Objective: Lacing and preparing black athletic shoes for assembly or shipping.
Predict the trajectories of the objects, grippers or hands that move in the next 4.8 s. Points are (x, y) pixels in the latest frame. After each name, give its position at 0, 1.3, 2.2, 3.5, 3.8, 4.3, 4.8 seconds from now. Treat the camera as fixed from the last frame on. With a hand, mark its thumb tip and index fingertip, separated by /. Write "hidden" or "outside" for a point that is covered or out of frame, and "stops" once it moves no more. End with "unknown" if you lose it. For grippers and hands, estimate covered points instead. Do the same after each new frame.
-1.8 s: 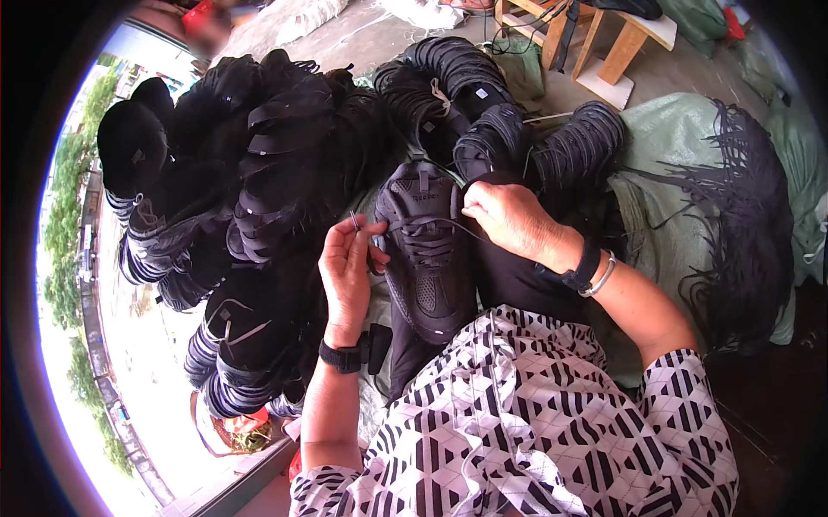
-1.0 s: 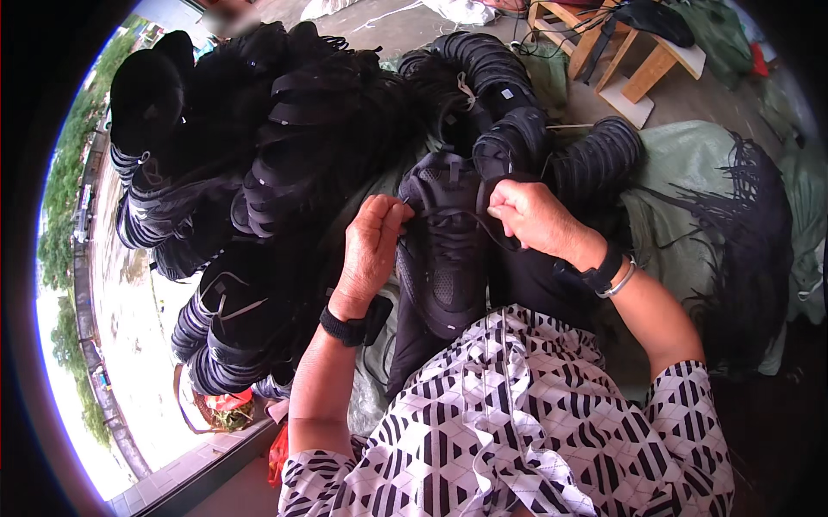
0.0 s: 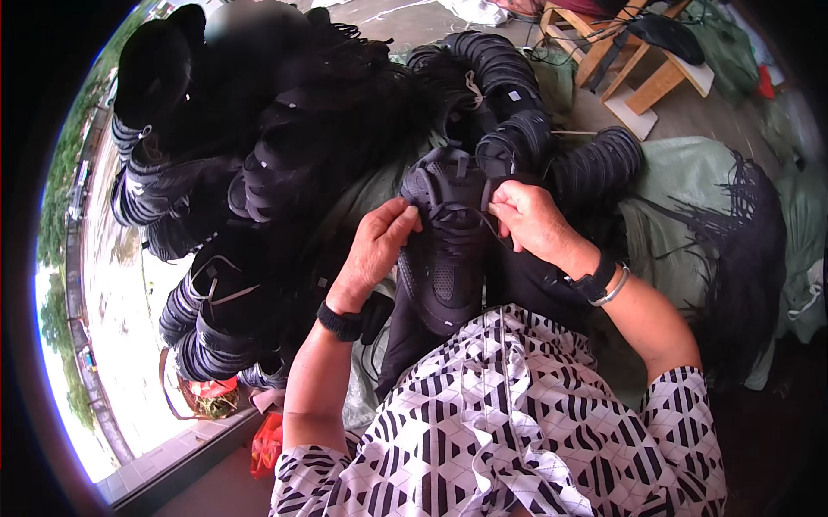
black shoelace: (455, 211) (433, 217) (463, 156) (456, 206) (434, 212) (454, 203) (432, 208)
left hand: (416, 208)/(417, 230) (406, 213)/(411, 196) (413, 220)/(404, 197) (406, 224)/(397, 202) (333, 211)/(348, 203) (268, 168)/(287, 148) (220, 177)/(231, 174)
right hand: (493, 208)/(497, 211) (472, 185)/(480, 182) (528, 79)/(529, 86) (538, 153)/(527, 153) (507, 178)/(497, 176) (595, 156)/(583, 150) (511, 193)/(510, 196)

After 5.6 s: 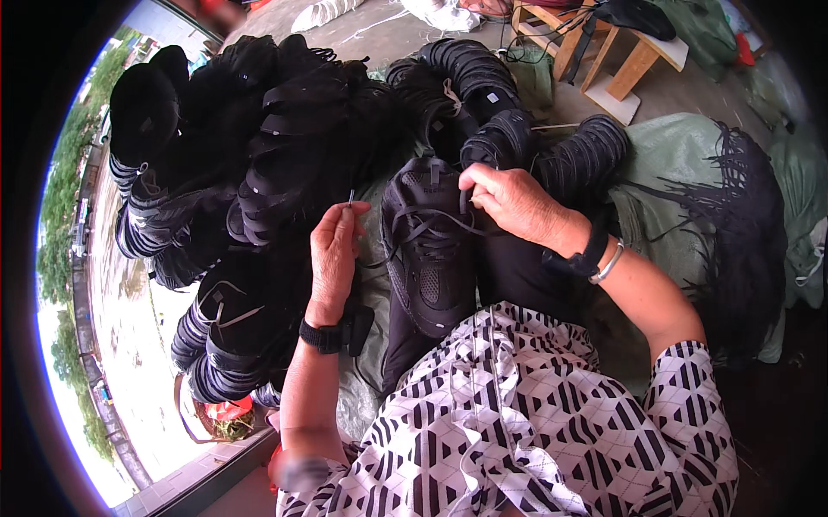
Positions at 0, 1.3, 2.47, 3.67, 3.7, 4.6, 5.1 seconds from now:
laced black shoe upper: (428, 246) (429, 251) (430, 250) (332, 233) (332, 238) (357, 275) (380, 281)
stack of laced black shoe uppers: hidden hidden hidden (412, 274) (412, 274) (351, 289) (385, 281)
black shoelace: (424, 220) (426, 219) (427, 220) (305, 225) (306, 230) hidden hidden
left hand: (350, 210)/(366, 206) (391, 210)/(397, 226) (390, 199)/(397, 218) (338, 194)/(355, 179) (339, 195)/(355, 180) (278, 273)/(327, 224) (341, 308)/(348, 290)
right hand: (476, 198)/(471, 191) (426, 182)/(427, 178) (435, 181)/(438, 176) (463, 223)/(446, 204) (463, 221)/(447, 203) (352, 179)/(352, 170) (422, 194)/(423, 184)

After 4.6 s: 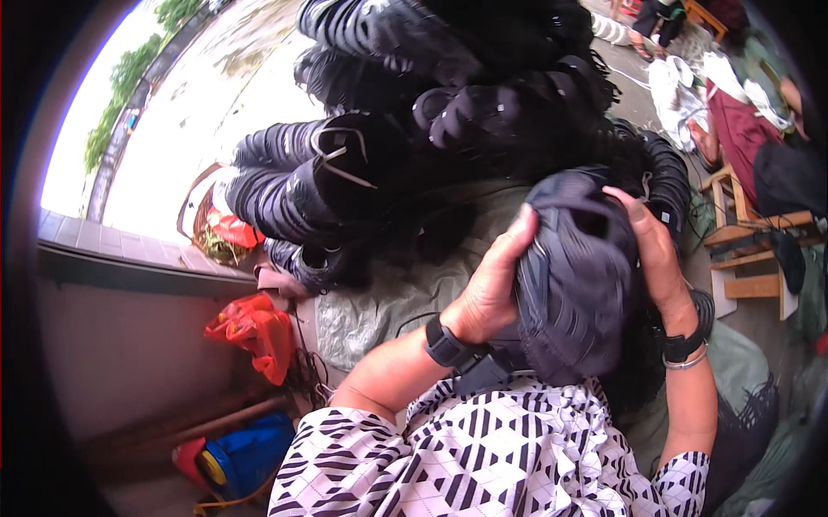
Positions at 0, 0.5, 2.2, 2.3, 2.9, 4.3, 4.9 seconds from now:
laced black shoe upper: (577, 271) (475, 260) (457, 229) (457, 229) hidden hidden hidden
stack of laced black shoe uppers: (569, 278) (477, 264) (455, 231) (455, 231) hidden hidden hidden
stack of unlaced black shoe uppers: (643, 251) (643, 251) (631, 256) (631, 256) (695, 300) (708, 454) (632, 254)
white tie string: hidden hidden hidden hidden (687, 351) (538, 226) hidden
left hand: (521, 203)/(578, 211) (420, 249)/(437, 240) (419, 302)/(423, 307) (421, 301)/(425, 306) (527, 245)/(536, 220) (496, 128)/(503, 148) (570, 177)/(620, 205)
right hand: (631, 208)/(609, 191) (611, 248)/(608, 239) (619, 269)/(635, 264) (621, 271)/(635, 267) (717, 334)/(716, 313) (708, 445)/(714, 409) (641, 286)/(591, 278)

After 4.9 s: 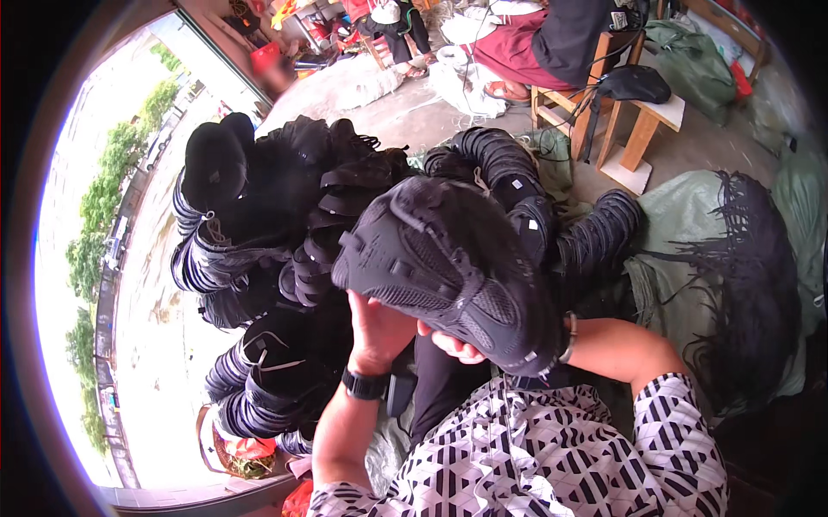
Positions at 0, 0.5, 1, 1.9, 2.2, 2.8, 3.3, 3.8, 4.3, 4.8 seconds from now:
stack of unlaced black shoe uppers: (450, 271) (414, 326) (442, 325) (456, 335) (458, 323) stops
bunch of black shoelaces: hidden hidden hidden hidden hidden hidden hidden hidden (774, 298) (654, 328)
large pile of black shoelaces: (748, 284) (748, 284) (748, 284) (748, 284) (748, 284) (748, 284) (758, 291) (754, 287) (750, 292) (752, 300)
left hand: (343, 284)/(404, 255) (349, 296)/(386, 285) (399, 269)/(411, 261) (438, 301)/(429, 280) (438, 289)/(430, 269) (427, 282)/(429, 265) (423, 285)/(421, 269) (428, 289)/(423, 274) (427, 284)/(425, 270) (432, 284)/(426, 261)
right hand: (470, 288)/(430, 319) (460, 280)/(458, 265) (446, 280)/(441, 254) (463, 313)/(460, 290) (497, 282)/(488, 267) (726, 337)/(727, 334) (724, 341)/(736, 337) (746, 298)/(755, 273) (786, 304)/(789, 298) (586, 345)/(589, 349)

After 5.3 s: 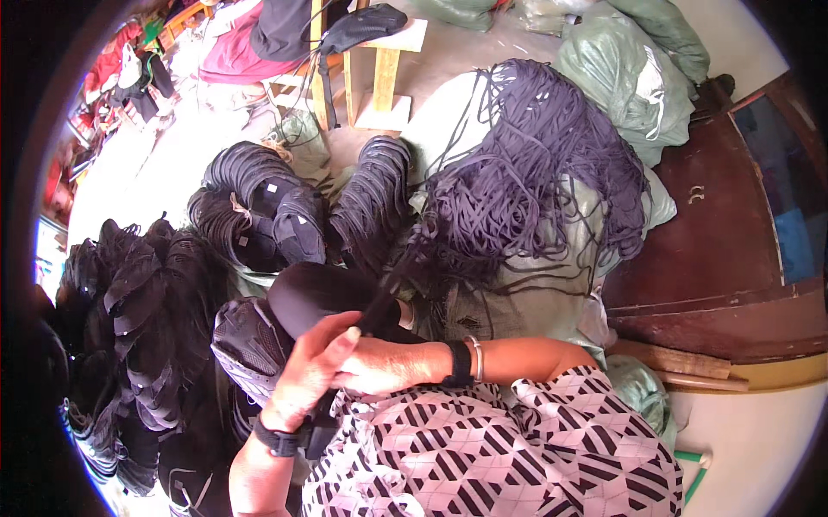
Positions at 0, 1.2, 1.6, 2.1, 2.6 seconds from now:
bunch of black shoelaces: (386, 295) (419, 308) (384, 312) (405, 318) (365, 378)
large pile of black shoelaces: (530, 174) (552, 168) (561, 172) (560, 159) (553, 155)
left hand: (345, 330)/(353, 320) (350, 349)/(355, 329) (289, 339)/(297, 321) (277, 406)/(279, 398) (153, 473)/(151, 464)
right hand: (338, 392)/(339, 383) (621, 219)/(623, 209) (485, 284)/(482, 275) (580, 230)/(587, 203) (564, 231)/(557, 217)

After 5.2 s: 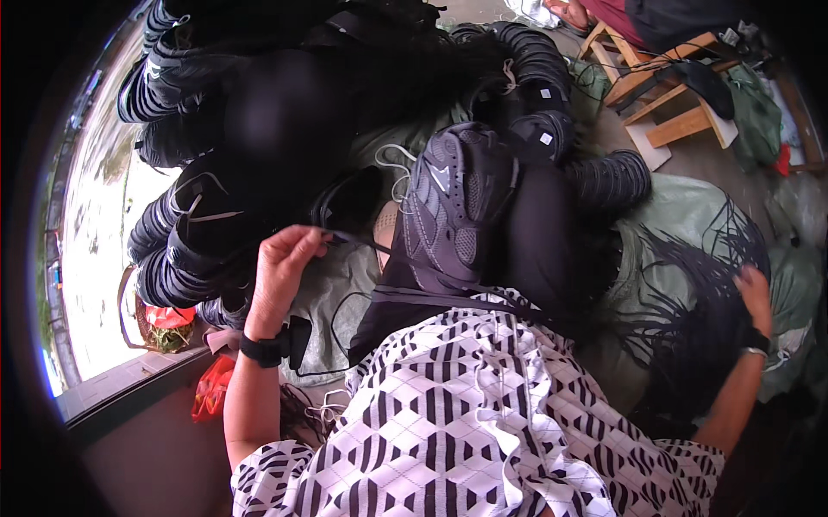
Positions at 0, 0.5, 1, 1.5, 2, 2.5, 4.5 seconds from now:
black shoelace: (375, 248) (485, 251) (485, 261) (488, 201) (488, 205) (495, 195) (495, 187)
large pile of black shoelaces: (705, 323) (716, 301) stops
left hand: (318, 234)/(327, 237) (438, 255)/(436, 258) (454, 207)/(453, 204) (462, 165)/(451, 130) (462, 187)/(427, 127) (463, 232)/(448, 158) (444, 226)/(444, 175)
right hand: (737, 279)/(741, 271) (533, 246)/(526, 258) (486, 242)/(478, 246) (506, 189)/(501, 184) (485, 156)/(477, 166) (453, 135)/(453, 154) (470, 220)/(477, 222)

